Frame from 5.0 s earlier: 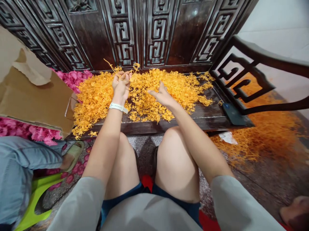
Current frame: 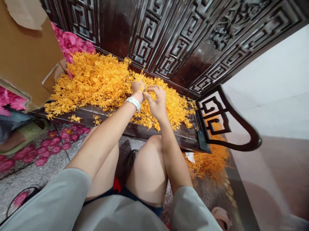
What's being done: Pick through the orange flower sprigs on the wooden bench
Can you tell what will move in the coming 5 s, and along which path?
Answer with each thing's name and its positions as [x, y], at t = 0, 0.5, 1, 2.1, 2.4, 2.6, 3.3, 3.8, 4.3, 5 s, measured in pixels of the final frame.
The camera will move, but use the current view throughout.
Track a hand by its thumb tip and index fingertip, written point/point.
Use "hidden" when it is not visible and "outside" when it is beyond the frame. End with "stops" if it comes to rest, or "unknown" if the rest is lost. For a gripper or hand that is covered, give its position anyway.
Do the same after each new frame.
orange flower sprig: hidden [155, 84] [156, 92] hidden hidden [153, 83] [167, 92] [168, 98] [152, 70] [174, 90]
right hand: [143, 93]/[144, 91] [159, 89]/[153, 86] [173, 88]/[155, 85] [163, 93]/[168, 85] [148, 100]/[151, 90] [150, 98]/[152, 97] [178, 92]/[165, 90] [179, 90]/[170, 92] [169, 99]/[173, 95] [167, 92]/[166, 95]

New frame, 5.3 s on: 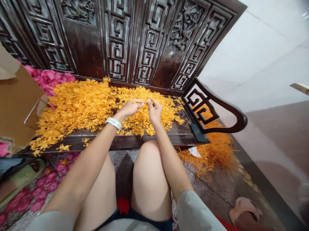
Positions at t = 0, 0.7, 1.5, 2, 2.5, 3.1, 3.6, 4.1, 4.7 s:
orange flower sprig: [146, 103] [139, 88] [117, 82] [129, 98] [128, 96] [122, 96] [136, 105] [159, 120] [147, 115]
left hand: [145, 104]/[143, 101] [141, 96]/[141, 99] [123, 87]/[121, 90] [135, 96]/[131, 101] [130, 93]/[131, 99] [126, 92]/[125, 97] [132, 105]/[134, 107] [151, 112]/[154, 113] [143, 111]/[140, 109]
right hand: [148, 99]/[146, 101] [141, 99]/[141, 106] [134, 102]/[132, 100] [133, 106]/[137, 118] [146, 96]/[147, 100] [140, 105]/[136, 107] [142, 105]/[141, 97] [154, 100]/[144, 108] [153, 96]/[143, 107]

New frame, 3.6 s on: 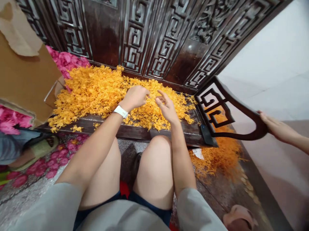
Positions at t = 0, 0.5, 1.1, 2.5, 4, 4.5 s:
orange flower sprig: [150, 98] [173, 116] [161, 109] [122, 80] hidden hidden
left hand: [146, 98]/[148, 99] [165, 107]/[168, 108] [158, 104]/[155, 102] [128, 80]/[126, 83] [142, 102]/[134, 96] [115, 93]/[112, 88]
right hand: [157, 98]/[156, 90] [171, 94]/[158, 102] [172, 90]/[157, 100] [146, 127]/[145, 131] [154, 111]/[152, 110] [117, 101]/[120, 93]

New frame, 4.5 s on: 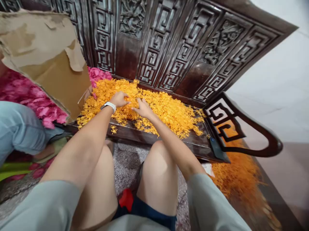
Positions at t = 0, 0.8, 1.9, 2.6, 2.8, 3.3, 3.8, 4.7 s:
branched orange flower sprig: hidden hidden hidden hidden [132, 107] [150, 92] [185, 91] [197, 99]
left hand: [130, 102]/[128, 98] [132, 110]/[126, 96] [131, 107]/[125, 95] [129, 110]/[125, 95] [127, 106]/[124, 95] [122, 98]/[120, 95] [121, 98]/[118, 97] [185, 101]/[178, 108]
right hand: [132, 108]/[135, 102] [137, 112]/[134, 108] [131, 109]/[131, 111] [128, 111]/[128, 109] [130, 107]/[130, 110] [154, 91]/[151, 97] [190, 93]/[183, 98] [193, 100]/[181, 104]

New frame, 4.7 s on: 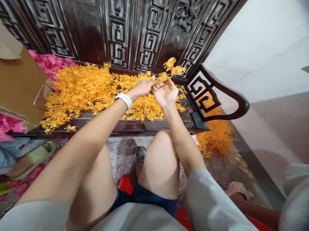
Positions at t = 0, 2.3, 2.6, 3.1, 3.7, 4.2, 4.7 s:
branched orange flower sprig: [170, 71] [141, 85] [136, 70] [148, 76] [136, 77] [143, 84] [139, 80]
left hand: [159, 77]/[155, 86] [136, 67]/[138, 78] [142, 70]/[142, 71] [146, 81]/[146, 86] [132, 79]/[134, 81] [141, 85]/[139, 89] [133, 78]/[134, 83]
right hand: [166, 72]/[155, 81] [148, 82]/[148, 83] [135, 96]/[136, 94] [149, 82]/[154, 82] [136, 88]/[135, 88] [143, 88]/[143, 95] [155, 78]/[151, 85]

